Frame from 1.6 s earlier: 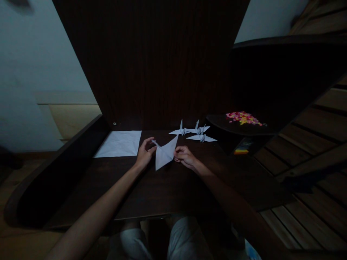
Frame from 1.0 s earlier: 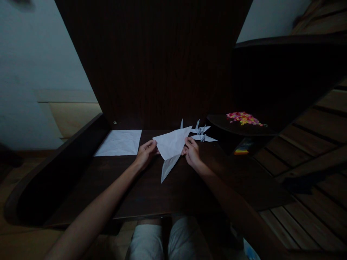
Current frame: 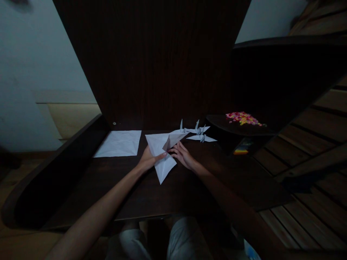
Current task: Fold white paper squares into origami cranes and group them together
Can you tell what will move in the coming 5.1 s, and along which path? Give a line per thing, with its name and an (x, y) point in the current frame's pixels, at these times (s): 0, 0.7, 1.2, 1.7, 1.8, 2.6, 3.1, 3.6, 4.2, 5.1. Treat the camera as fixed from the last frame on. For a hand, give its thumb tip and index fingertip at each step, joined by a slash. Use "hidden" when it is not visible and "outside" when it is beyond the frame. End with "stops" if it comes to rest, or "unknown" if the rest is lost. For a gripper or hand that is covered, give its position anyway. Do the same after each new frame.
creased white origami paper: (163, 152) (166, 153) (164, 143) (163, 149) (164, 151) (165, 150) (162, 150) (164, 159) (162, 156) (161, 152)
left hand: (167, 154)/(161, 143) (163, 150)/(156, 139) (145, 139)/(143, 139) (145, 141)/(136, 133) (146, 142)/(139, 133) (162, 159)/(167, 157) (162, 159)/(165, 148) (167, 165)/(168, 156) (164, 164)/(167, 156) (153, 151)/(153, 138)
right hand: (176, 144)/(174, 143) (169, 153)/(169, 144) (180, 142)/(180, 140) (177, 145)/(178, 143) (176, 145)/(177, 144) (183, 141)/(182, 149) (169, 158)/(169, 158) (175, 156)/(169, 148) (171, 160)/(164, 151) (169, 158)/(169, 149)

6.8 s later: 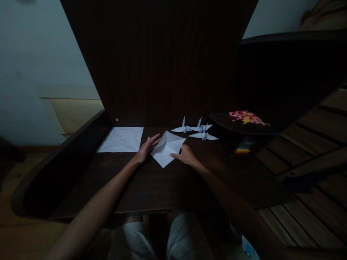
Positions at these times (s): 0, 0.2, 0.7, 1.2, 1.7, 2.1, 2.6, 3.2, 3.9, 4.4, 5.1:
creased white origami paper: (166, 148) (167, 149) (167, 152) (168, 152) (165, 155) (166, 157) (165, 156) (164, 151) (165, 154) (167, 155) (168, 158)
left hand: (150, 137)/(160, 135) (159, 145)/(161, 138) (163, 157)/(164, 138) (167, 161)/(166, 137) (158, 156)/(163, 148) (164, 157)/(163, 154) (167, 161)/(166, 150) (166, 158)/(165, 153) (165, 158)/(163, 146) (163, 155)/(164, 146) (164, 156)/(167, 144)
right hand: (171, 155)/(173, 145) (171, 155)/(173, 146) (171, 155)/(172, 146) (171, 154)/(173, 146) (173, 155)/(167, 149) (171, 158)/(166, 153) (176, 155)/(168, 151) (171, 152)/(168, 149) (172, 154)/(170, 155) (171, 155)/(169, 151) (172, 152)/(170, 147)

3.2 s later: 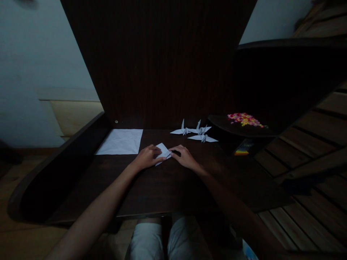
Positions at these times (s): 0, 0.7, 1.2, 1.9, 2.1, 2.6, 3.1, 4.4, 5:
creased white origami paper: (163, 153) (165, 156) (166, 157) (168, 160) (168, 161) (168, 160) (167, 159) (167, 162) (165, 149)
left hand: (166, 160)/(165, 155) (164, 160)/(162, 148) (163, 157)/(164, 148) (163, 158)/(166, 146) (163, 157)/(167, 151) (162, 159)/(166, 159) (165, 159)/(163, 154) (164, 160)/(163, 152) (161, 148)/(158, 149)
right hand: (171, 154)/(168, 152) (171, 156)/(170, 157) (171, 157)/(168, 153) (172, 154)/(169, 149) (173, 154)/(170, 154) (171, 155)/(169, 156) (170, 155)/(170, 145) (168, 161)/(168, 147) (169, 155)/(171, 143)

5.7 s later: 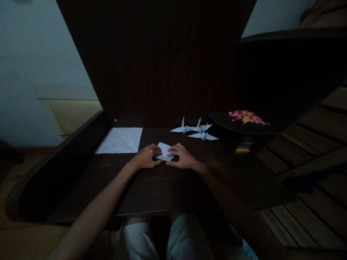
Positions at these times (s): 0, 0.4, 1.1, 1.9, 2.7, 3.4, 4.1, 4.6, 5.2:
creased white origami paper: (165, 152) (167, 152) (168, 155) (167, 159) (165, 156) (166, 156) (166, 157) (169, 154) (168, 156)
left hand: (162, 161)/(163, 156) (163, 156)/(165, 144) (164, 161)/(164, 153) (164, 157)/(161, 148) (160, 160)/(164, 153) (163, 155)/(164, 152) (165, 153)/(165, 148) (165, 150)/(164, 141) (163, 149)/(165, 146)
right hand: (167, 164)/(167, 158) (170, 153)/(169, 146) (173, 152)/(168, 152) (167, 158)/(165, 157) (171, 159)/(166, 155) (169, 155)/(167, 147) (168, 153)/(167, 149) (171, 148)/(171, 143) (174, 147)/(170, 148)

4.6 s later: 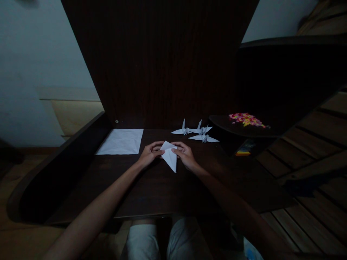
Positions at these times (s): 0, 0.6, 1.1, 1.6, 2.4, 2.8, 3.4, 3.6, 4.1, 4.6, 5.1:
left hand: (166, 152)/(165, 143) (164, 151)/(166, 148) (167, 152)/(167, 146) (167, 151)/(167, 148) (164, 147)/(164, 145) (167, 153)/(164, 141) (166, 150)/(166, 143) (165, 149)/(165, 146) (165, 149)/(165, 149) (164, 148)/(163, 138) (169, 153)/(168, 155)

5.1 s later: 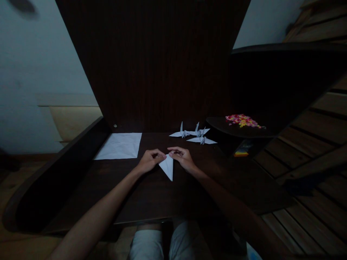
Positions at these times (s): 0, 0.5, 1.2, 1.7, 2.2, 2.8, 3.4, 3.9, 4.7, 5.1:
left hand: (167, 156)/(166, 158) (164, 152)/(165, 153) (164, 152)/(163, 147) (163, 153)/(164, 154) (165, 158)/(165, 158) (164, 155)/(163, 153) (160, 155)/(161, 150) (161, 171)/(160, 162) (157, 162)/(161, 158) (159, 157)/(162, 153)
right hand: (169, 155)/(168, 150) (169, 153)/(171, 148) (169, 155)/(169, 150) (171, 156)/(169, 150) (174, 150)/(171, 152) (174, 153)/(175, 151) (173, 154)/(171, 153) (174, 164)/(166, 162) (172, 168)/(165, 160) (170, 159)/(167, 153)

